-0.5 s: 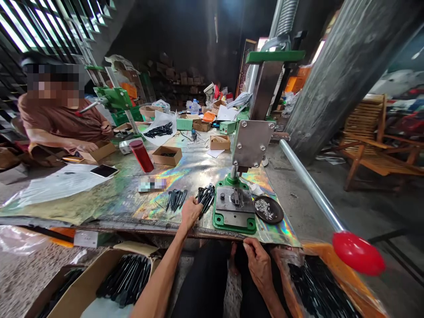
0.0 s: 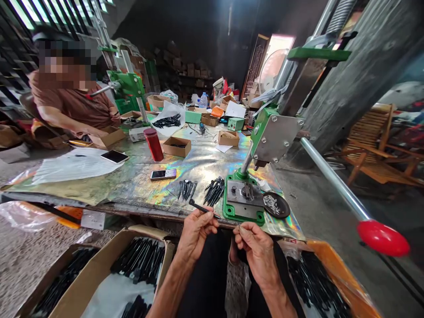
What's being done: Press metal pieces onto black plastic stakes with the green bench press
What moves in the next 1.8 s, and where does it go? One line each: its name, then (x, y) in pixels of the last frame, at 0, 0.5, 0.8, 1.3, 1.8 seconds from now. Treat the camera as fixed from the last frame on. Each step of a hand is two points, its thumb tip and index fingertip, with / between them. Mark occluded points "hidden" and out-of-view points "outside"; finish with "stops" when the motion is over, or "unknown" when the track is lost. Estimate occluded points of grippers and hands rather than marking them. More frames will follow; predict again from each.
black plastic stake: (201, 208) (217, 238) (225, 239) (229, 228) (238, 196)
small silver metal piece: (237, 227) (235, 243) (242, 243) (246, 233) (248, 202)
left hand: (215, 214)/(212, 211) (226, 242)/(223, 237) (236, 244)/(230, 238) (240, 231)/(237, 227) (245, 199)/(244, 199)
right hand: (242, 229)/(241, 231) (239, 241)/(237, 246) (247, 242)/(245, 248) (250, 230)/(247, 240) (251, 209)/(246, 200)

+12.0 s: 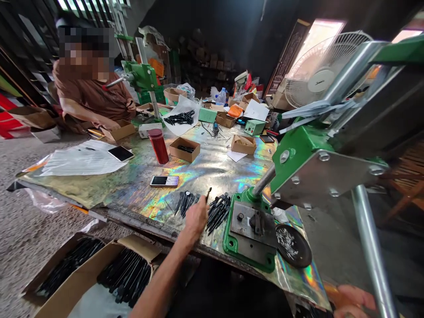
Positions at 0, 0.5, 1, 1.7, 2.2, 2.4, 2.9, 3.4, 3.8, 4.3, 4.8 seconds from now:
black plastic stake: (207, 195) (196, 200) hidden hidden hidden hidden hidden hidden hidden hidden hidden
black plastic stake: hidden hidden hidden (218, 199) (223, 211) (236, 221) (245, 229) (251, 230) (251, 233) stops
small silver metal piece: hidden hidden hidden hidden hidden hidden hidden (284, 241) (268, 247) (266, 249) (264, 248)
left hand: (207, 207)/(207, 203) (196, 206)/(195, 203) (210, 204)/(212, 203) (214, 205)/(211, 205) (235, 220)/(229, 219) (245, 228)/(241, 227) (256, 237)/(250, 235) (263, 236)/(257, 234) (261, 239)/(257, 237) (258, 239)/(254, 238) (257, 239)/(252, 236)

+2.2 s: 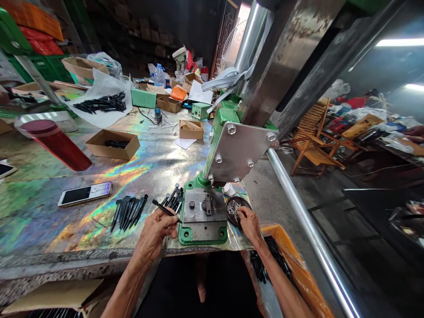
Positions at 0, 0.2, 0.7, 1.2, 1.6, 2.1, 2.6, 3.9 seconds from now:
black plastic stake: (166, 210) (181, 216) (191, 221) (196, 219) (194, 224) (193, 226) (191, 224) (198, 197)
small silver metal piece: hidden hidden hidden (230, 215) (210, 231) (209, 233) (208, 233) hidden
left hand: (180, 216)/(175, 215) (190, 219)/(188, 219) (201, 224)/(198, 224) (207, 222)/(203, 221) (203, 226)/(201, 225) (201, 228)/(199, 227) (199, 228)/(197, 226) (203, 200)/(204, 200)
right hand: (238, 211)/(236, 213) (240, 210)/(239, 212) (239, 212)/(239, 210) (233, 215)/(232, 214) (215, 233)/(212, 227) (213, 236)/(212, 229) (212, 235)/(211, 228) (229, 217)/(230, 212)

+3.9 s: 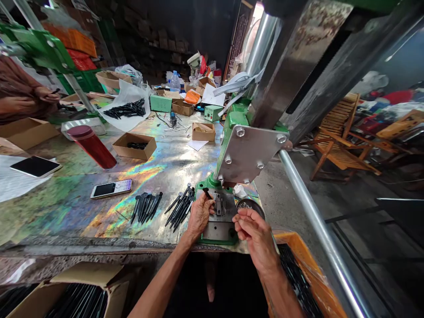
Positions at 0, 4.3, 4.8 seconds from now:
black plastic stake: (208, 196) (154, 201) hidden
left hand: (213, 200)/(215, 199) (158, 210)/(160, 208) (169, 207)/(171, 207)

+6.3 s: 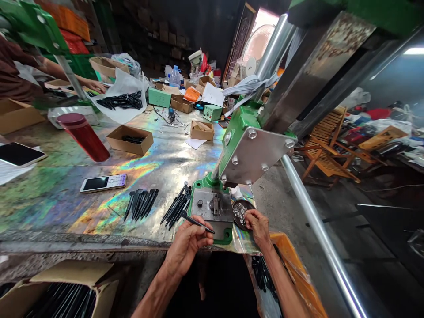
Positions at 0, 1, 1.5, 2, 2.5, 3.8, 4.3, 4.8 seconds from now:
black plastic stake: (198, 224) (196, 225) (192, 224) (200, 209) (205, 198) (211, 196) (219, 196) (221, 196)
steel press lever with red knob: (320, 233) (320, 233) (320, 233) (320, 233) (320, 233) (320, 233) (297, 226) (279, 220)
small silver metal piece: (244, 216) (217, 226) (214, 225) (214, 211) hidden hidden hidden hidden
left hand: (208, 229)/(202, 224) (206, 231)/(201, 225) (208, 227)/(205, 224) (212, 211)/(211, 211) (211, 201)/(211, 201) (213, 201)/(216, 203) (212, 204)/(219, 203) (213, 205)/(219, 202)
right hand: (245, 213)/(246, 216) (220, 225)/(220, 229) (217, 224)/(217, 231) (218, 217)/(216, 214) (231, 220)/(228, 213) (317, 257)/(308, 238) unknown

